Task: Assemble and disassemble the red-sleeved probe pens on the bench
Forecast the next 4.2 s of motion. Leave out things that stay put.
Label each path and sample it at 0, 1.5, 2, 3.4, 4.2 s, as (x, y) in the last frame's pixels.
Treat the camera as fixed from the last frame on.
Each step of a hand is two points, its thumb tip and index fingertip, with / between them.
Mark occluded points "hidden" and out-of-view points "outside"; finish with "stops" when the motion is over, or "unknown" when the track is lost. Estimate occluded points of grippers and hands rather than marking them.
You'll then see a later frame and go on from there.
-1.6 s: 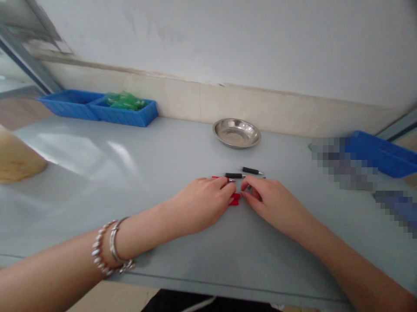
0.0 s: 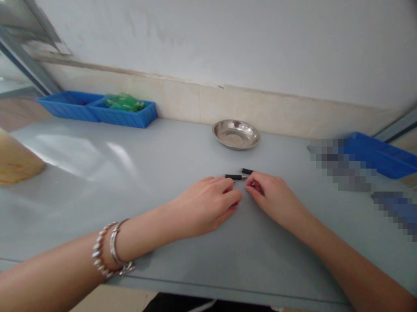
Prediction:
red-sleeved probe pen: hidden (233, 201) (233, 201) (228, 208) (233, 185)
left hand: (235, 209)/(234, 205) (234, 202)/(233, 198) (235, 202)/(232, 200) (232, 212)/(227, 207) (238, 192)/(235, 187)
right hand: (250, 187)/(248, 192) (248, 187)/(244, 186) (248, 188)/(242, 188) (247, 188)/(241, 189) (245, 183)/(245, 183)

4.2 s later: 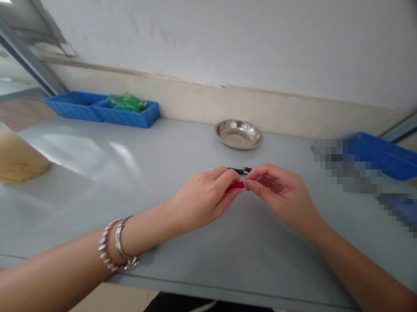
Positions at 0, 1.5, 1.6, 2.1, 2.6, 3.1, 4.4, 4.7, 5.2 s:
red-sleeved probe pen: (236, 185) (236, 184) (236, 184) (235, 185) (235, 188) (236, 195) (240, 197) (241, 200) (239, 197)
left hand: (241, 192)/(238, 188) (236, 189)/(237, 183) (235, 189)/(238, 182) (236, 191)/(238, 185) (236, 193)/(237, 190) (235, 198)/(238, 193) (235, 208)/(234, 202) (235, 213)/(233, 208) (235, 205)/(234, 200)
right hand: (248, 183)/(248, 183) (244, 189)/(242, 181) (243, 189)/(241, 181) (243, 188)/(241, 185) (241, 187)/(244, 197) (238, 196)/(237, 199) (238, 199)/(241, 205) (239, 202)/(241, 208) (238, 198)/(238, 204)

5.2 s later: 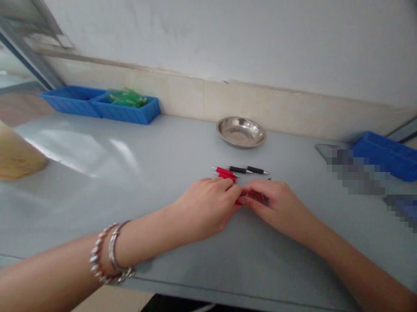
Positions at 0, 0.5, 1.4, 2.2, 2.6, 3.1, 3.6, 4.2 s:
red-sleeved probe pen: (241, 197) (239, 184) (240, 185) (241, 191) (241, 198) hidden hidden hidden
left hand: (237, 205)/(236, 200) (242, 188)/(238, 186) (243, 191)/(240, 189) (245, 194)/(241, 195) (243, 204)/(238, 203) (242, 209)/(235, 209) (237, 213)/(233, 213) (238, 214)/(235, 211)
right hand: (241, 198)/(241, 204) (247, 185)/(245, 186) (249, 182)/(253, 197) (245, 187)/(251, 201) (243, 196)/(246, 208) (240, 200)/(243, 211) (240, 204)/(249, 214) (241, 206)/(247, 213)

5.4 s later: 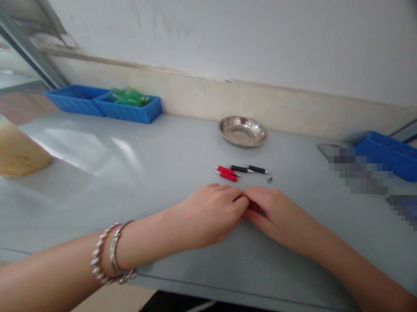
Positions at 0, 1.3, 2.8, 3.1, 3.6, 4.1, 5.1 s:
left hand: (234, 216)/(237, 213) (248, 197)/(242, 194) (241, 208)/(237, 207) (242, 208)/(236, 205) (238, 211)/(236, 208) stops
right hand: (243, 209)/(247, 216) (245, 187)/(250, 202) (244, 201)/(246, 209) (243, 200)/(246, 208) (243, 202)/(246, 209) (244, 202)/(247, 210) (242, 200)/(250, 210)

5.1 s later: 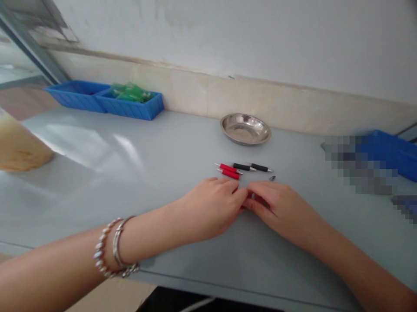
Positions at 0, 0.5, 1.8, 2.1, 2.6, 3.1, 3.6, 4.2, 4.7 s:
red-sleeved probe pen: (248, 197) (245, 192) (248, 186) (247, 188) (244, 192) (245, 194) (246, 198) (244, 198) (246, 191)
left hand: (239, 209)/(238, 205) (247, 194)/(241, 193) (248, 190)/(242, 189) (247, 192)/(243, 189) (250, 198)/(240, 193) (248, 197)/(239, 197) (244, 202)/(240, 203) (245, 203)/(240, 200) (243, 197)/(241, 195)
right hand: (244, 198)/(252, 208) (246, 188)/(257, 204) (257, 178)/(261, 191) (256, 179)/(261, 190) (251, 184)/(259, 195) (249, 187)/(254, 198) (251, 195)/(255, 208) (249, 196)/(249, 205) (255, 191)/(252, 193)

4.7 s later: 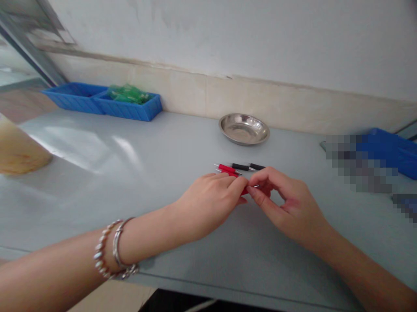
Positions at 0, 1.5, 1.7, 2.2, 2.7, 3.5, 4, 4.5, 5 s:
red-sleeved probe pen: (245, 191) (240, 203) (240, 205) (241, 206) (240, 205) (240, 206) hidden hidden hidden
left hand: (242, 197)/(241, 195) (232, 204)/(234, 201) (232, 205)/(232, 205) stops
right hand: (254, 191)/(251, 193) (245, 202)/(245, 206) stops

